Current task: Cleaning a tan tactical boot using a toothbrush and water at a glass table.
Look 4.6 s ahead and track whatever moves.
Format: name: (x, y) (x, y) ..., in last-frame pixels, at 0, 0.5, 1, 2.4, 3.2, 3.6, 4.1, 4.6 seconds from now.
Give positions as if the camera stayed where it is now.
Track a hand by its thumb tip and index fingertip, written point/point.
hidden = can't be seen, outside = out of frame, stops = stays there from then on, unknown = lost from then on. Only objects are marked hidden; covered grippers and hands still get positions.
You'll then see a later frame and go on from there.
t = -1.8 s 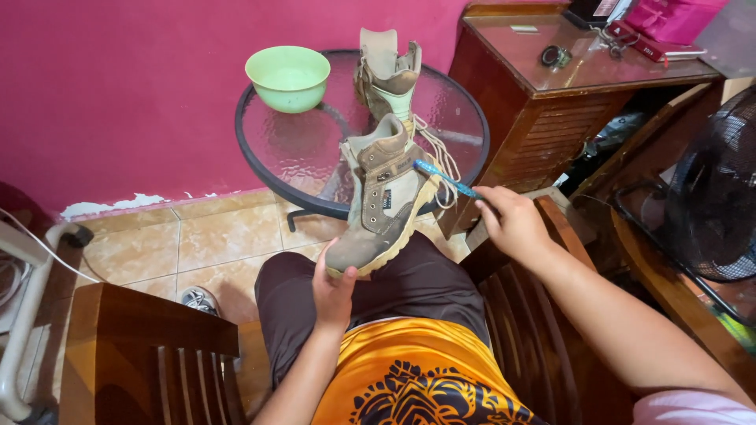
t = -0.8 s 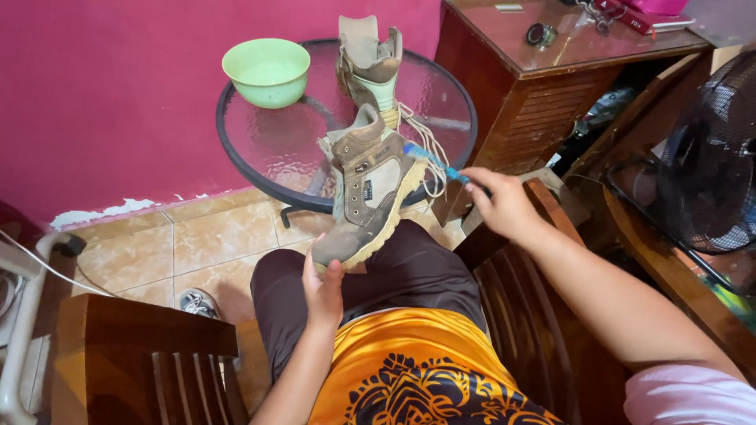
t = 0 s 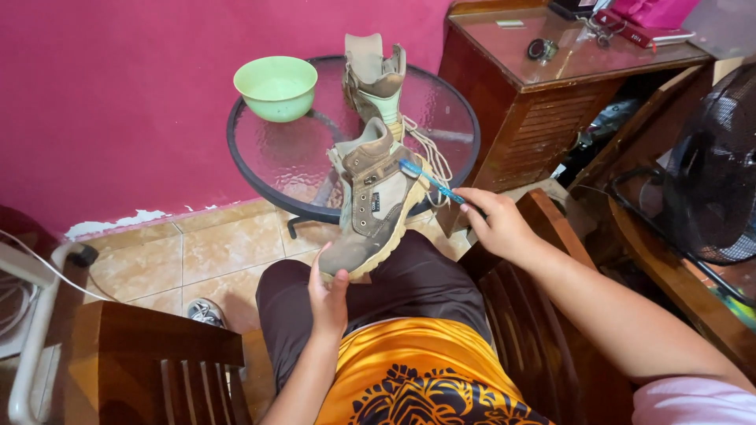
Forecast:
blue toothbrush: (437, 185) (451, 178) (446, 176) (397, 189) (437, 164) (437, 166) (448, 171) (443, 180)
left hand: (346, 271)/(327, 244) (358, 273)/(333, 243) (356, 273)/(332, 243) (362, 276)/(335, 247) (360, 276)/(333, 247) (354, 274)/(330, 245) (343, 268)/(324, 245) (336, 267)/(323, 246)
right hand: (463, 207)/(451, 192) (473, 200)/(462, 185) (468, 201)/(456, 185) (438, 214)/(424, 200) (462, 192)/(454, 177) (463, 192)/(451, 174) (473, 193)/(466, 177) (470, 199)/(463, 186)

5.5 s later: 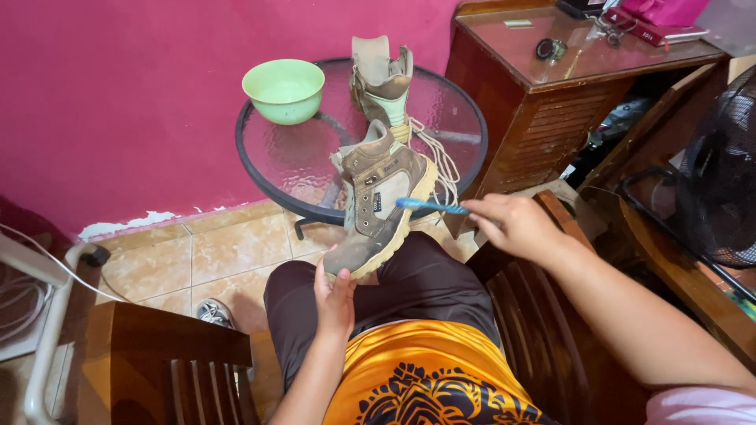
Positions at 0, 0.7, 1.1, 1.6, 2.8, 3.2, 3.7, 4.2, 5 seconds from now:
blue toothbrush: (438, 207) (433, 213) (395, 260) (423, 222) (458, 177) (460, 175) (450, 185) (427, 229) (432, 218)
right hand: (473, 215)/(461, 207) (467, 224)/(457, 213) (438, 263)/(429, 256) (463, 233)/(449, 224) (485, 199)/(478, 188) (486, 199)/(477, 187) (476, 205)/(468, 194) (463, 233)/(447, 226) (466, 225)/(454, 218)

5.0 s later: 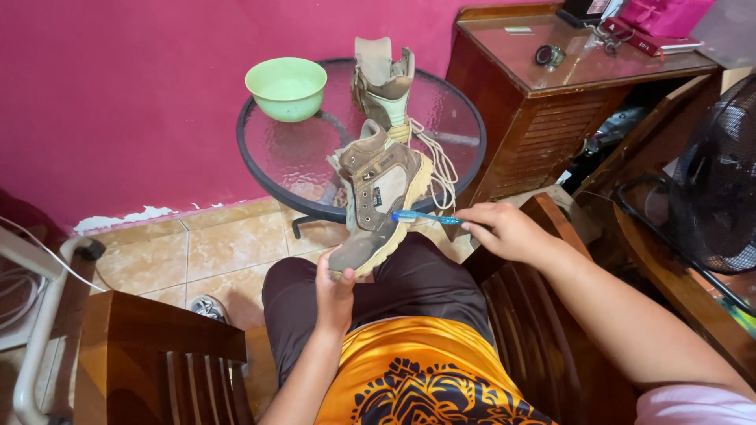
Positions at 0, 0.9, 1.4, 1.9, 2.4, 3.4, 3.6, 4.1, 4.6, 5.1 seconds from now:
blue toothbrush: (431, 217) (448, 188) (422, 224) (430, 208) (436, 202) (420, 221) (429, 210) (446, 190) (416, 231) (419, 236)
right hand: (465, 224)/(453, 217) (475, 207)/(467, 195) (459, 230)/(447, 223) (462, 221)/(454, 210) (466, 218)/(459, 203) (454, 232)/(445, 221) (463, 222)/(454, 211) (472, 210)/(465, 198) (451, 238)/(439, 228) (455, 237)/(441, 231)

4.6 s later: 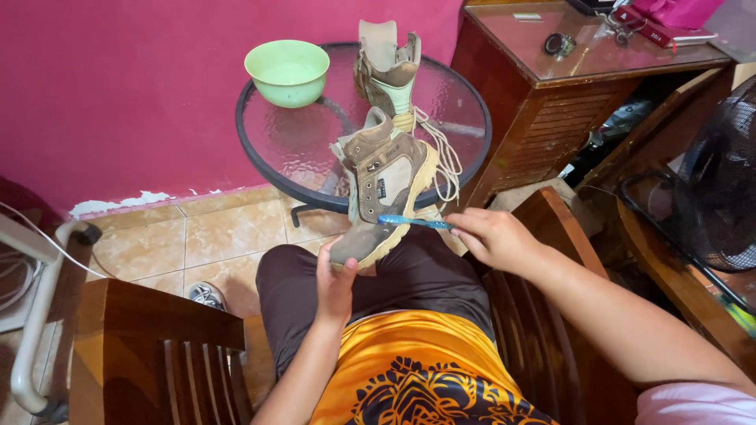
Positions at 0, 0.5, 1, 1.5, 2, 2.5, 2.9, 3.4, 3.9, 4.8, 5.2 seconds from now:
blue toothbrush: (419, 222) (422, 228) (414, 232) (454, 179) (402, 259) (452, 212) (419, 231) (436, 217) (447, 190) (448, 184) (434, 192)
left hand: (357, 255)/(342, 233) (358, 254)/(343, 234) (357, 254)/(343, 234) (358, 255)/(344, 234) (359, 253)/(344, 233) (357, 260)/(341, 231) (374, 267)/(345, 232) (378, 271)/(346, 232) (359, 261)/(340, 230) stops
right hand: (455, 230)/(443, 220) (459, 229)/(445, 223) (450, 242)/(438, 231) (481, 199)/(473, 186) (439, 253)/(430, 246) (486, 213)/(477, 206) (457, 243)/(446, 233) (472, 227)/(464, 219) (478, 203)/(468, 195) (477, 204)/(469, 188) (475, 209)/(458, 197)

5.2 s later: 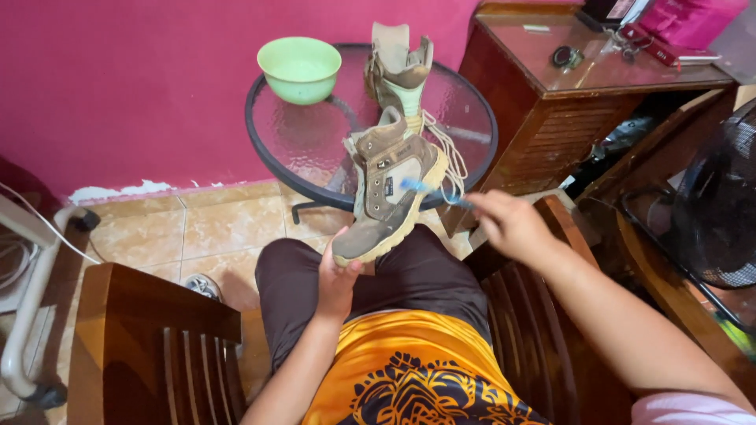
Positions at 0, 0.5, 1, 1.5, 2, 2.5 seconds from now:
blue toothbrush: (441, 195) (464, 178) (427, 217) (438, 200) (485, 154) (468, 169)
right hand: (480, 214)/(464, 201) (489, 203)/(482, 190) (470, 229)/(454, 217) (473, 217)/(463, 204) (509, 185)/(502, 169) (496, 192)/(487, 179)

